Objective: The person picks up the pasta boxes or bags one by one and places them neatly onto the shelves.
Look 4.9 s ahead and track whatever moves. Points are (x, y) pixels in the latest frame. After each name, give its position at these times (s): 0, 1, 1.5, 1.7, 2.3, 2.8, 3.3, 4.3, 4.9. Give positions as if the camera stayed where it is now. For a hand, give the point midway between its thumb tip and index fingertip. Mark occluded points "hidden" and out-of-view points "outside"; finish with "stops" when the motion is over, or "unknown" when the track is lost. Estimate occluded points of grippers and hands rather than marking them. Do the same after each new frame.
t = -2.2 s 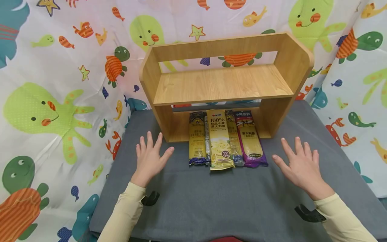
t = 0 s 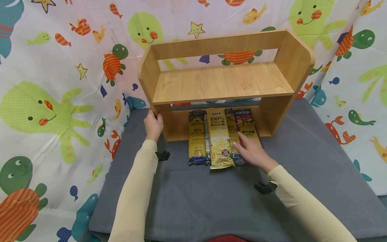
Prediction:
yellow pasta bag: (220, 138) (218, 138) (220, 146) (222, 152) (222, 173) (209, 169) (189, 119) (170, 94) (165, 90)
right hand: (237, 137) (219, 140) (220, 149) (223, 156) (226, 173) (217, 169) (194, 118) (175, 95) (172, 92)

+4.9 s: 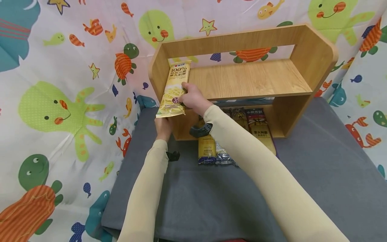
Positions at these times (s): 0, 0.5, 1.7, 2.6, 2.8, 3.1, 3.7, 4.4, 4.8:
purple spaghetti bag: (262, 132) (262, 132) (262, 132) (262, 137) (262, 137) (261, 137) (264, 145) (272, 162) (279, 170)
right hand: (182, 91) (183, 91) (284, 129) (271, 143) (268, 142) (266, 140) (268, 151) (279, 167) (286, 175)

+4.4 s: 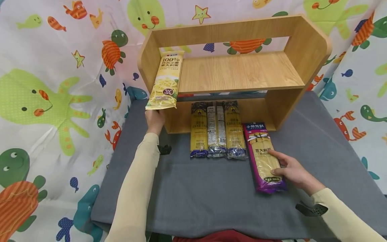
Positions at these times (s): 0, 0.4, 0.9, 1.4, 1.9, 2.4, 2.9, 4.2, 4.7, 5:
purple spaghetti bag: (264, 157) (270, 165) (274, 163) (267, 148) (235, 111) (209, 93) (201, 88) (192, 79) stops
right hand: (270, 160) (276, 168) (283, 165) (279, 150) (244, 109) (215, 94) (207, 88) (198, 80) (198, 77) (201, 81)

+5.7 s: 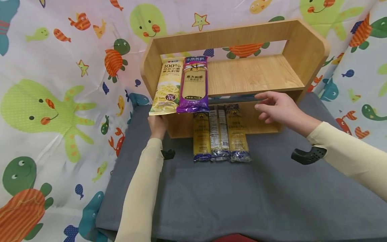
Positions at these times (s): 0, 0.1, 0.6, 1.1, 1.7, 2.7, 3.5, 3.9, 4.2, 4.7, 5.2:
clear spaghetti bag with blue ends: (237, 133) (237, 133) (237, 133) (237, 133) (238, 133) (237, 134) (245, 150) (250, 159) (256, 168) (269, 174) (281, 171)
right hand: (254, 103) (261, 108) (269, 128) (259, 144) (246, 138) (237, 138) (247, 154) (252, 164) (257, 172) (269, 177) (283, 173)

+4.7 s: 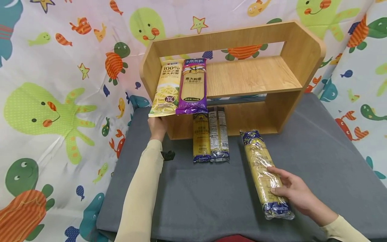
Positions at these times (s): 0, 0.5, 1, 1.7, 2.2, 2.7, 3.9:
clear spaghetti bag with blue ends: (265, 173) (275, 169) (274, 143) (236, 96) (226, 88) (219, 83) (218, 84)
right hand: (268, 177) (281, 173) (281, 145) (239, 96) (229, 88) (220, 84) (221, 83)

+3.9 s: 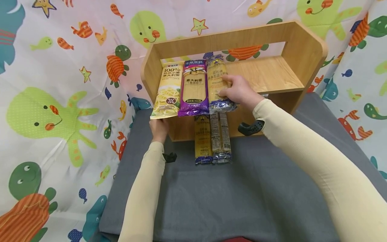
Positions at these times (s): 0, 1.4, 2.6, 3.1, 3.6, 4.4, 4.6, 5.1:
clear spaghetti bag with white label: (220, 136) (220, 136) (220, 136) (219, 136) (219, 136) (220, 138) (222, 140) (227, 148)
right hand: (222, 84) (267, 109) (235, 140) (227, 136) (223, 136) (224, 139) (225, 142) (233, 149)

